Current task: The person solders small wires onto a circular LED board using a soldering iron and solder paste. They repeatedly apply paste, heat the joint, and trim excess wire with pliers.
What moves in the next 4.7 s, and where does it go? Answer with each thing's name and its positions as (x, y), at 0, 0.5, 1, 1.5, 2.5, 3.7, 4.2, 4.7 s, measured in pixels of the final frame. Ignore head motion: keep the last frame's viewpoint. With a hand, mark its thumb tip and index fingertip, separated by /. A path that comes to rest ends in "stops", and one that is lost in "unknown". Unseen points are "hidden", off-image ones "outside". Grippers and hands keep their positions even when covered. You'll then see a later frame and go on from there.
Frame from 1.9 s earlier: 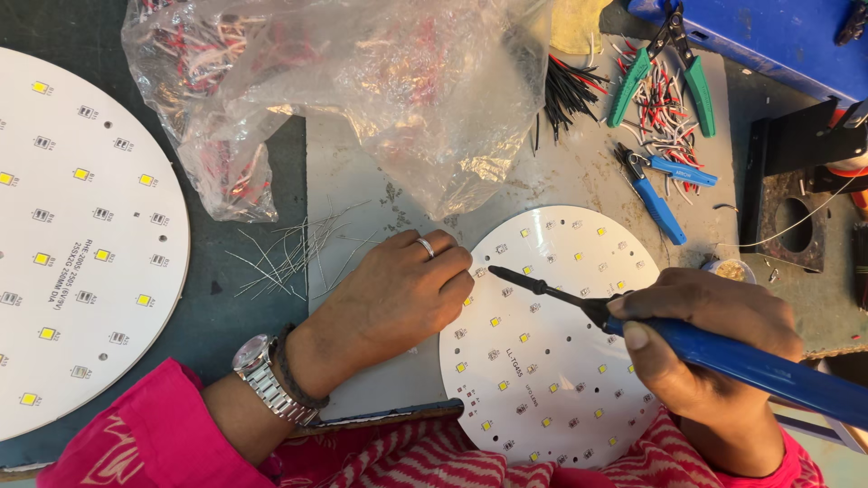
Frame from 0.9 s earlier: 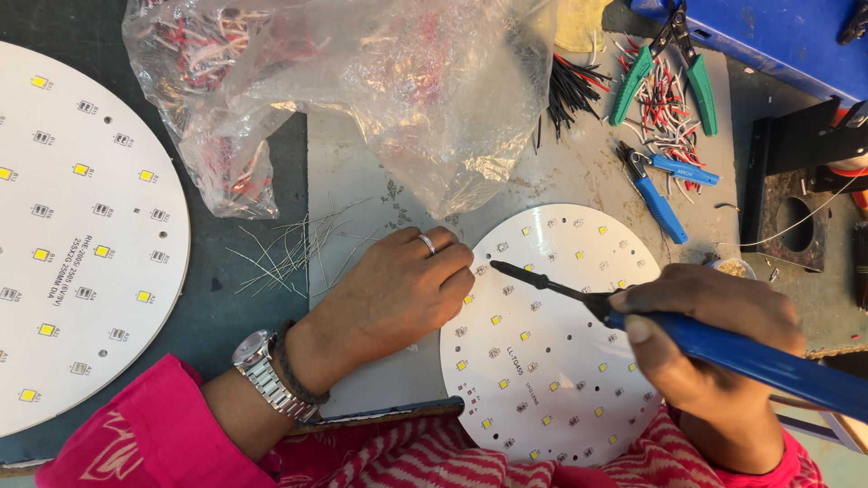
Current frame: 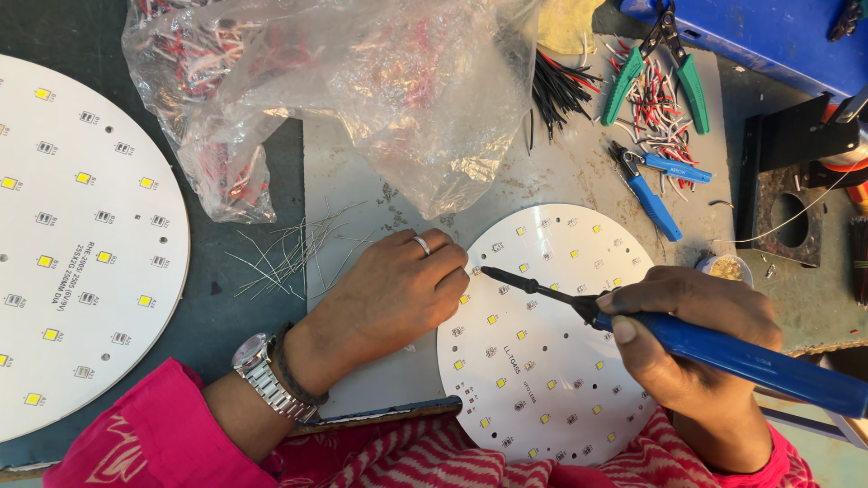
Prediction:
blue soldering iron: (685, 340) (775, 324) outside outside stops
blue-handled cutting pliers: (652, 180) (652, 180) (652, 180) (652, 180) (545, 267) (525, 257) (594, 174) (682, 346)
thin bare wire piece: (472, 271) hidden hidden hidden hidden hidden (467, 258) (537, 282)
left hand: (444, 294)/(440, 292) (435, 302)/(435, 291) (407, 283)/(403, 277) (423, 289)/(424, 280) (449, 292)/(446, 286) (447, 291)/(448, 284) (450, 275)/(445, 263) (517, 283)/(515, 276)
right hand: (620, 315)/(620, 299) (714, 302)/(713, 296) outside outside (555, 310)/(530, 255) (560, 274)/(503, 245) (582, 200)/(586, 145) (642, 356)/(681, 325)

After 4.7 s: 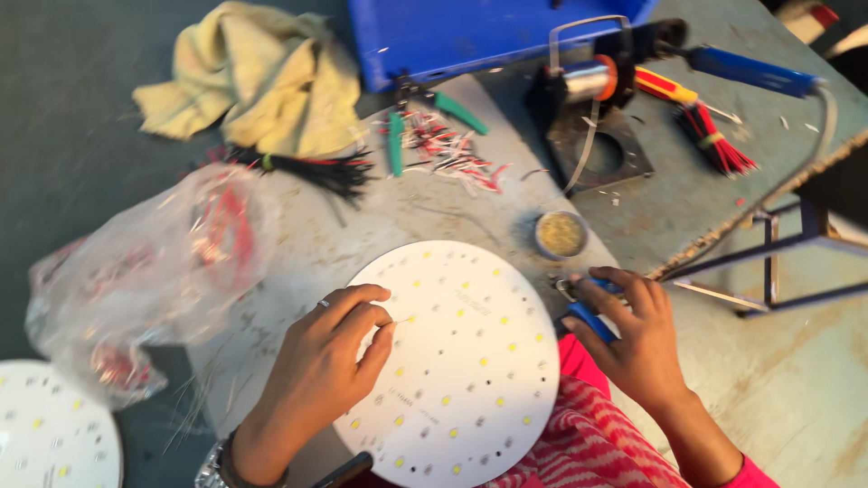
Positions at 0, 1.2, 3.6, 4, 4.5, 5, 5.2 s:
blue soldering iron: (739, 68) (739, 68) (604, 229) (535, 338) (480, 342) (468, 355) (461, 366)
blue-handled cutting pliers: (586, 300) (598, 307) (629, 223) stops
left hand: (387, 329)/(379, 326) (531, 229)/(521, 229) (349, 413)/(343, 406) (357, 409)/(350, 403) (362, 404)/(354, 399) stops
right hand: (569, 325)/(577, 281) (587, 322)/(605, 294) (654, 248)/(661, 234) (524, 324)/(526, 311) (474, 339)/(473, 326) (460, 349)/(459, 335) (452, 359)/(452, 344)

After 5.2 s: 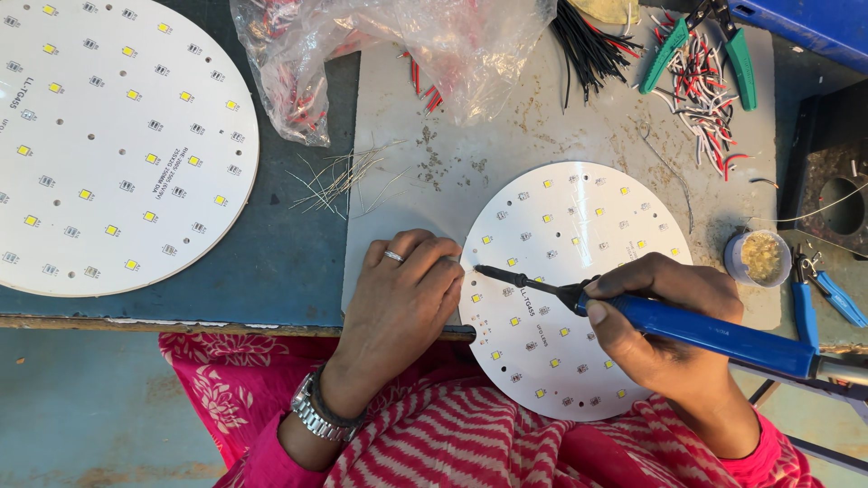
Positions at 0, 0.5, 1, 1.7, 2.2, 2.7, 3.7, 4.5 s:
blue soldering iron: (654, 317) (651, 315) (665, 313) (651, 314) (683, 307) (812, 310) hidden hidden
blue-handled cutting pliers: (814, 287) (814, 287) (814, 287) (814, 287) (814, 287) (814, 287) (814, 287) (647, 282)
left hand: (461, 286)/(454, 276) (462, 283)/(456, 275) (462, 282)/(454, 273) (461, 280)/(454, 272) (461, 279)/(451, 272) (442, 287)/(439, 262) (394, 276)/(393, 265) (458, 285)/(452, 275)
right hand: (596, 301)/(603, 288) (592, 299)/(598, 286) (599, 295)/(608, 282) (587, 296)/(595, 286) (619, 286)/(625, 275) (782, 291)/(782, 293) (852, 251)/outside (641, 316)/(652, 266)

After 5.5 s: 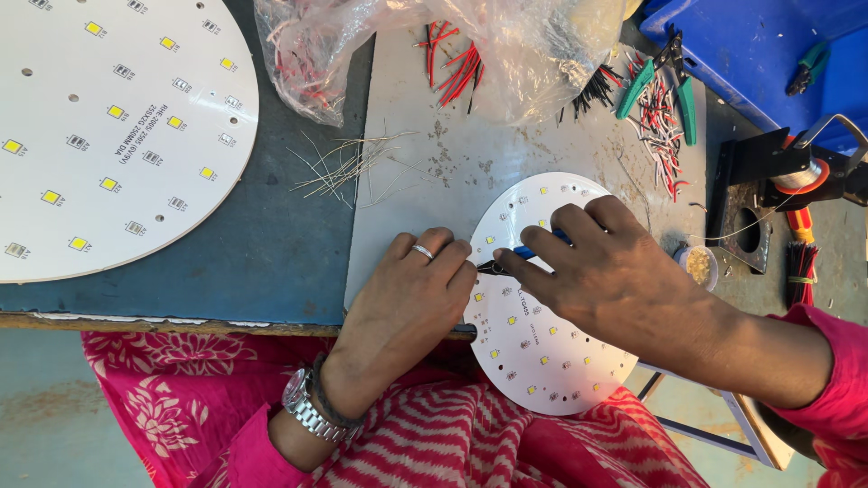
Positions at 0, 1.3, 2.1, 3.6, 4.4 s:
blue-handled cutting pliers: (529, 258) (469, 145) stops
small round tub of solder paste: (696, 266) (696, 266) (640, 257) (669, 329) (657, 321)
thin bare wire piece: hidden (433, 256) hidden (612, 299) (607, 309)
left hand: (456, 295)/(459, 272) (420, 265)/(418, 258) (519, 281)/(529, 271) (598, 304)/(604, 295) (592, 314)/(603, 305)
right hand: (544, 287)/(505, 253) (541, 225)/(540, 164) (605, 280)/(704, 241) (599, 345)/(781, 356) (606, 345)/(764, 315)

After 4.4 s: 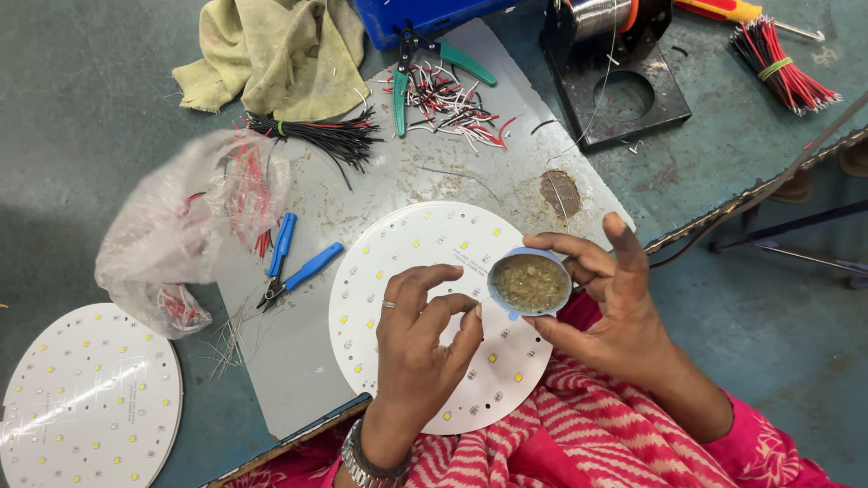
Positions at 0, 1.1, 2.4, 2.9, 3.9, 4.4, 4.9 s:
blue soldering iron: hidden hidden (581, 225) (489, 269) (413, 288) (436, 265) (431, 269)
small round tub of solder paste: (529, 283) (568, 191) stops
thin bare wire piece: (483, 301) (351, 332) hidden (393, 299) stops
left hand: (475, 313)/(468, 303) (344, 349)/(335, 345) (388, 313)/(379, 309) (391, 310)/(382, 310) stops
right hand: (533, 320)/(611, 213) (658, 168)/(718, 114) (595, 234)/(616, 216) (494, 267)/(507, 252) (433, 290)/(443, 275) (450, 263)/(459, 251) (446, 268)/(457, 255)

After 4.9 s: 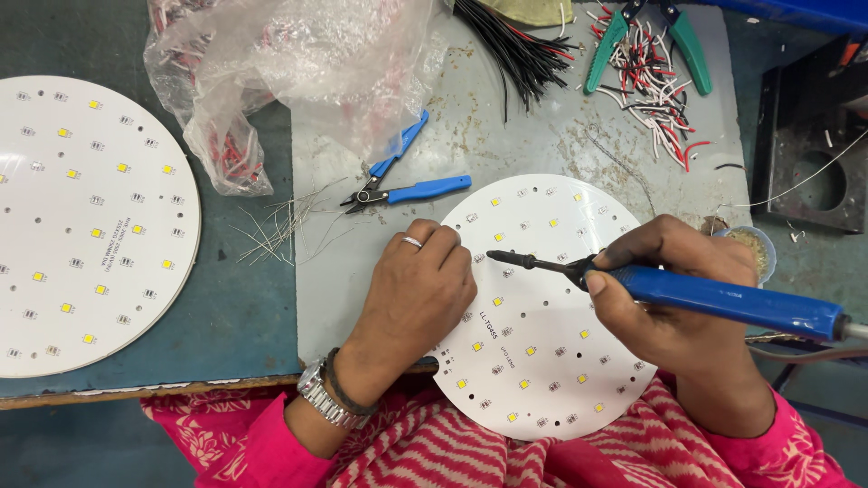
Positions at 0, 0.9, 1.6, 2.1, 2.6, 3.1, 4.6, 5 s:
blue soldering iron: (667, 287) outside (668, 309) (643, 302) (637, 295) (712, 284) outside hidden
blue-handled cutting pliers: (393, 180) (393, 180) (393, 180) (393, 180) (393, 180) (393, 180) (393, 180) (390, 162)
left hand: (463, 269)/(456, 270) (435, 265)/(434, 261) (460, 266)/(451, 246) (460, 267)/(451, 250) (462, 267)/(451, 248) (460, 267)/(451, 246) (427, 312)/(418, 277) (480, 316)/(469, 270)
right hand: (591, 269)/(612, 262) outside (583, 288)/(600, 279) (564, 285)/(583, 275) (558, 279)/(578, 269) (630, 268)/(651, 261) (443, 200)/(420, 148) (456, 200)/(403, 135)

